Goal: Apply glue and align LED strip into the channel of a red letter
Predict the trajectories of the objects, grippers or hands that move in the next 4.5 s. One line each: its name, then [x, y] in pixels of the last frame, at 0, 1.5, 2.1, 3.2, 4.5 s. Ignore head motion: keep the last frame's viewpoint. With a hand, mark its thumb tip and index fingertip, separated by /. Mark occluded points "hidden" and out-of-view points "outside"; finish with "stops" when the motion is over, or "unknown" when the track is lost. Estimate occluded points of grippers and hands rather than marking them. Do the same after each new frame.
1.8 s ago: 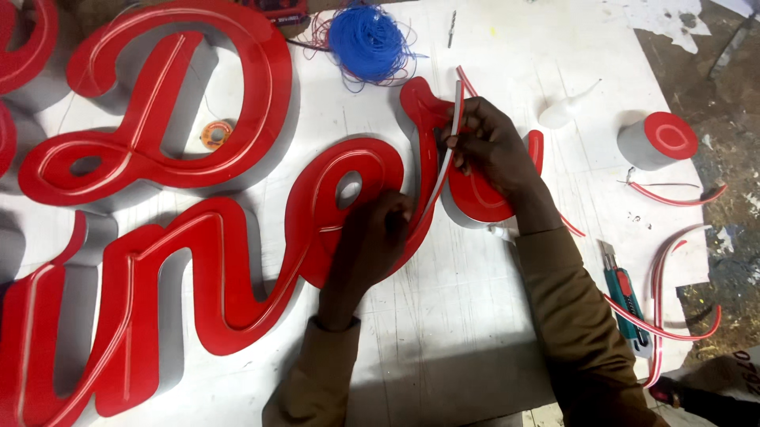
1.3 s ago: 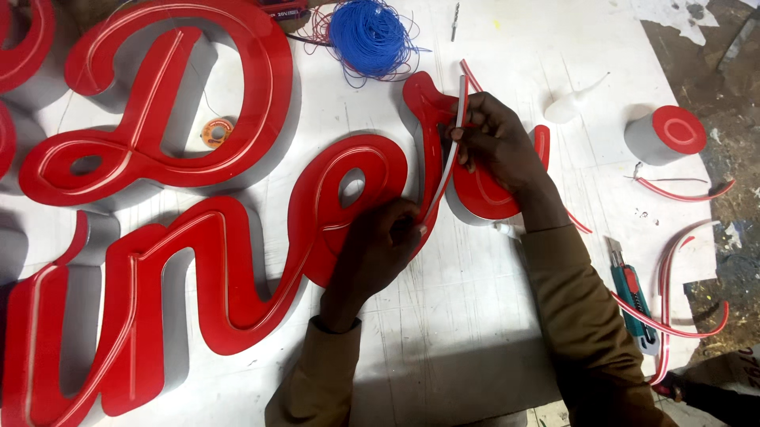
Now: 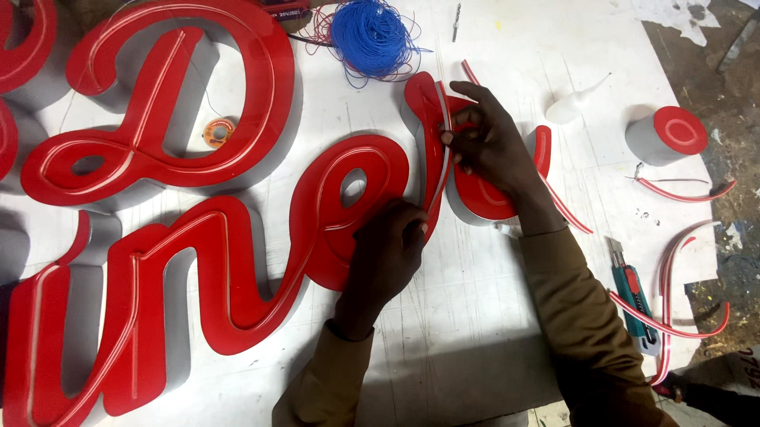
red and white flexible LED strip: [444, 170] [438, 169] [442, 168] [435, 165] [429, 169]
left hand: [424, 223]/[428, 221] [424, 223]/[429, 210] [427, 218]/[433, 211] [425, 202]/[425, 212] [424, 204]/[431, 195]
right hand: [447, 138]/[454, 87] [441, 143]/[442, 101] [447, 139]/[444, 98] [437, 112]/[425, 84] [430, 120]/[426, 96]

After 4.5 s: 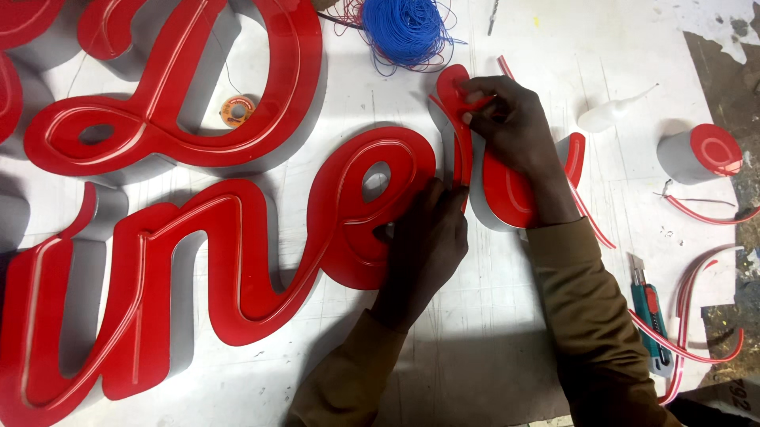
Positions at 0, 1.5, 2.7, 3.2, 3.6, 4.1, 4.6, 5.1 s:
red and white flexible LED strip: [460, 168] [461, 175] [462, 172] [468, 166] [463, 164] [459, 155] stops
left hand: [453, 205]/[463, 197] [456, 202]/[457, 193] [461, 211]/[470, 200] [433, 106]/[435, 109] [437, 90]/[434, 84] [445, 92]/[448, 82] [440, 90]/[453, 83] [444, 92]/[458, 81]
right hand: [464, 116]/[462, 90] [474, 187]/[467, 180] [476, 197]/[467, 187] [475, 198]/[465, 184] [472, 196]/[464, 185] [468, 193]/[463, 178] [459, 194]/[460, 171] [458, 194]/[461, 163]

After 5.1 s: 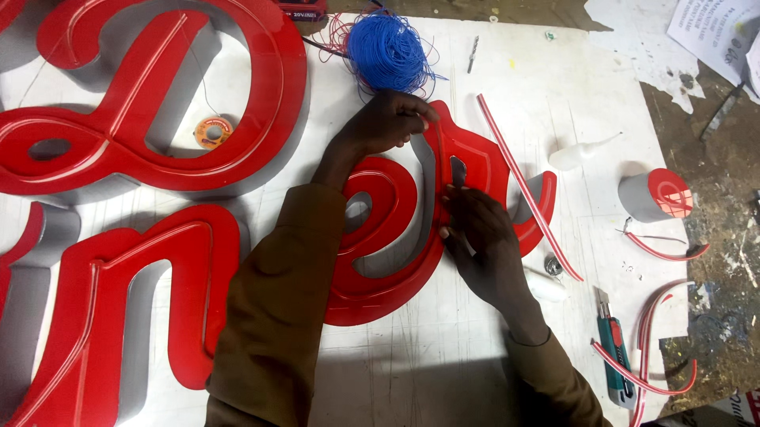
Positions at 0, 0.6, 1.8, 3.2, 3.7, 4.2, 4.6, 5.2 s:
left hand: [427, 127]/[440, 117] [429, 127]/[442, 118] [432, 124]/[442, 118] [431, 126]/[439, 116] [431, 122]/[440, 112] [436, 120]/[447, 113] stops
right hand: [439, 229]/[442, 199] [439, 229]/[441, 195] [442, 191]/[443, 164] [445, 190]/[443, 164] [447, 192]/[447, 170] stops

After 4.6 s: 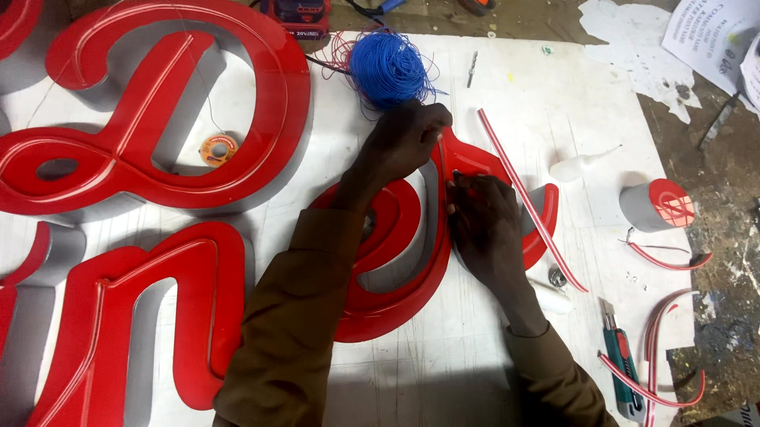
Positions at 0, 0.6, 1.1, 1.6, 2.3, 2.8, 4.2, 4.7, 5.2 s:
left hand: [438, 130]/[450, 123] [441, 134]/[451, 124] [437, 137]/[448, 127] [440, 145]/[445, 145] [443, 146]/[443, 144] [442, 147]/[437, 149] [441, 149]/[428, 125] [440, 149]/[428, 131] [442, 148]/[432, 130]
right hand: [449, 207]/[445, 185] [449, 207]/[445, 187] [443, 208]/[446, 186] [443, 208]/[446, 185] [440, 207]/[451, 169] [455, 192]/[444, 165] [460, 192]/[448, 167] [465, 213]/[447, 185] [462, 218]/[447, 198]

